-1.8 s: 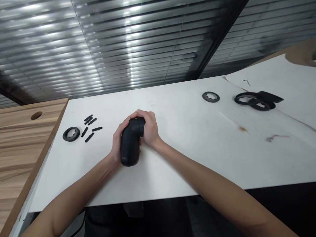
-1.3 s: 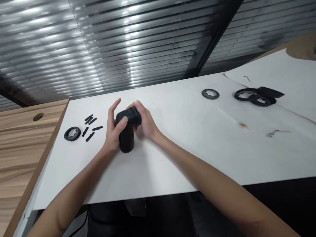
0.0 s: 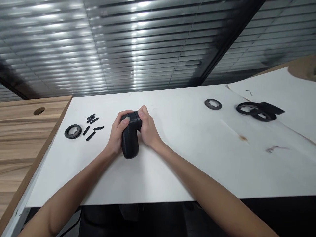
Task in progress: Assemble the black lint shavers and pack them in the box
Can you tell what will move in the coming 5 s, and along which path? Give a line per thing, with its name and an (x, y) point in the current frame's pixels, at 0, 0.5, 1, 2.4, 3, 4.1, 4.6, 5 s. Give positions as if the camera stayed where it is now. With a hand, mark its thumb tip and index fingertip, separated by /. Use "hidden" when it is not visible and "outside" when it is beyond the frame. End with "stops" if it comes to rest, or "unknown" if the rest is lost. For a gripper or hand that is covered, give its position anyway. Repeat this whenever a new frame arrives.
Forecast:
black lint shaver: (130, 134) (114, 120) (108, 120) (122, 116) (90, 104) (117, 110) (111, 106) (115, 111)
small black cleaning brush: hidden hidden hidden hidden hidden (120, 121) (126, 175) (125, 172)
left hand: (129, 116)/(133, 115) (103, 101)/(121, 115) (100, 103)/(118, 113) (121, 108)/(109, 104) (71, 96)/(74, 104) (105, 98)/(115, 105) (94, 96)/(103, 101) (103, 99)/(101, 102)
right hand: (139, 109)/(141, 118) (137, 103)/(132, 116) (127, 112)/(130, 119) (120, 124)/(136, 124) (122, 119)/(125, 116) (131, 114)/(132, 110) (122, 165)/(130, 153) (133, 169)/(133, 174)

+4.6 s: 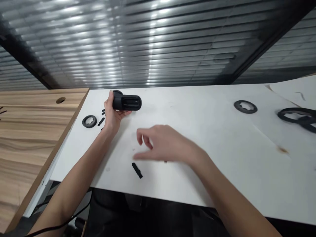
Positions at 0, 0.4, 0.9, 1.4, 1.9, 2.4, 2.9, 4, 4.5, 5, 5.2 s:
black lint shaver: (126, 101) (130, 106) (129, 110) (112, 147) (121, 152) (123, 154) (122, 154) (121, 154) (115, 144) stops
black battery cover: hidden hidden hidden (148, 195) (144, 195) (141, 194) (139, 192) (145, 194) (143, 176) (129, 161) (129, 161)
small black cleaning brush: (137, 170) (136, 167) (131, 173) (127, 181) (133, 171) (128, 172) (125, 171) hidden hidden hidden hidden
left hand: (112, 90)/(119, 96) (120, 93)/(117, 97) (116, 97)/(115, 104) (100, 132)/(101, 128) (110, 137)/(112, 127) (113, 138)/(115, 129) (112, 139)/(116, 129) (111, 137)/(115, 129) (95, 133)/(103, 126) (96, 132)/(100, 126) (96, 134)/(99, 126)
right hand: (135, 160)/(143, 150) (144, 166)/(144, 170) (139, 172)/(136, 174) (128, 185)/(128, 181) (131, 173)/(137, 168) (128, 167)/(136, 174) (127, 167)/(135, 175) (124, 166)/(140, 173) (135, 176)/(141, 157) (119, 159)/(126, 145) (119, 159)/(121, 146)

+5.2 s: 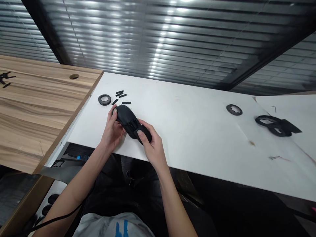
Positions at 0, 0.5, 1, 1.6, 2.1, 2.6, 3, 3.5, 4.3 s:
black lint shaver: (129, 121) (129, 123) (129, 122) (129, 124) (129, 124) (131, 124) (129, 124) (127, 127) (130, 131)
black battery cover: (144, 134) (139, 134) (139, 130) (139, 132) (137, 132) (139, 131) (139, 130) (136, 132) (140, 136)
left hand: (117, 109)/(117, 105) (119, 112)/(118, 108) (119, 113)/(116, 110) (119, 113)/(117, 110) (122, 114)/(118, 111) (127, 115)/(120, 111) (125, 116)/(120, 114) (120, 118)/(120, 117) (129, 123)/(121, 112)
right hand: (138, 130)/(137, 122) (127, 135)/(135, 116) (126, 131)/(133, 112) (127, 131)/(133, 114) (124, 134)/(134, 114) (129, 134)/(139, 114) (132, 131)/(136, 117) (128, 137)/(134, 118) (129, 139)/(138, 119)

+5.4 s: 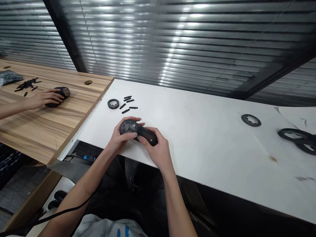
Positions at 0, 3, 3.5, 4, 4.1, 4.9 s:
black lint shaver: (58, 96) (58, 96) (58, 96) (58, 96) (58, 96) (114, 106)

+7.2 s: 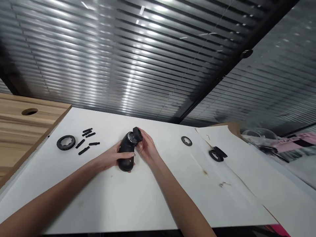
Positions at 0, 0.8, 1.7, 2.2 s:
black lint shaver: (127, 152) (121, 150) (123, 155) (125, 165)
black ring cap: (137, 134) (135, 138) (140, 147) (141, 155)
left hand: (135, 153)/(132, 145) (118, 130)/(131, 138) (129, 142)/(133, 138) (132, 152)/(136, 146)
right hand: (140, 132)/(136, 129) (135, 138)/(135, 135) (149, 128)/(132, 134) (134, 140)/(127, 146)

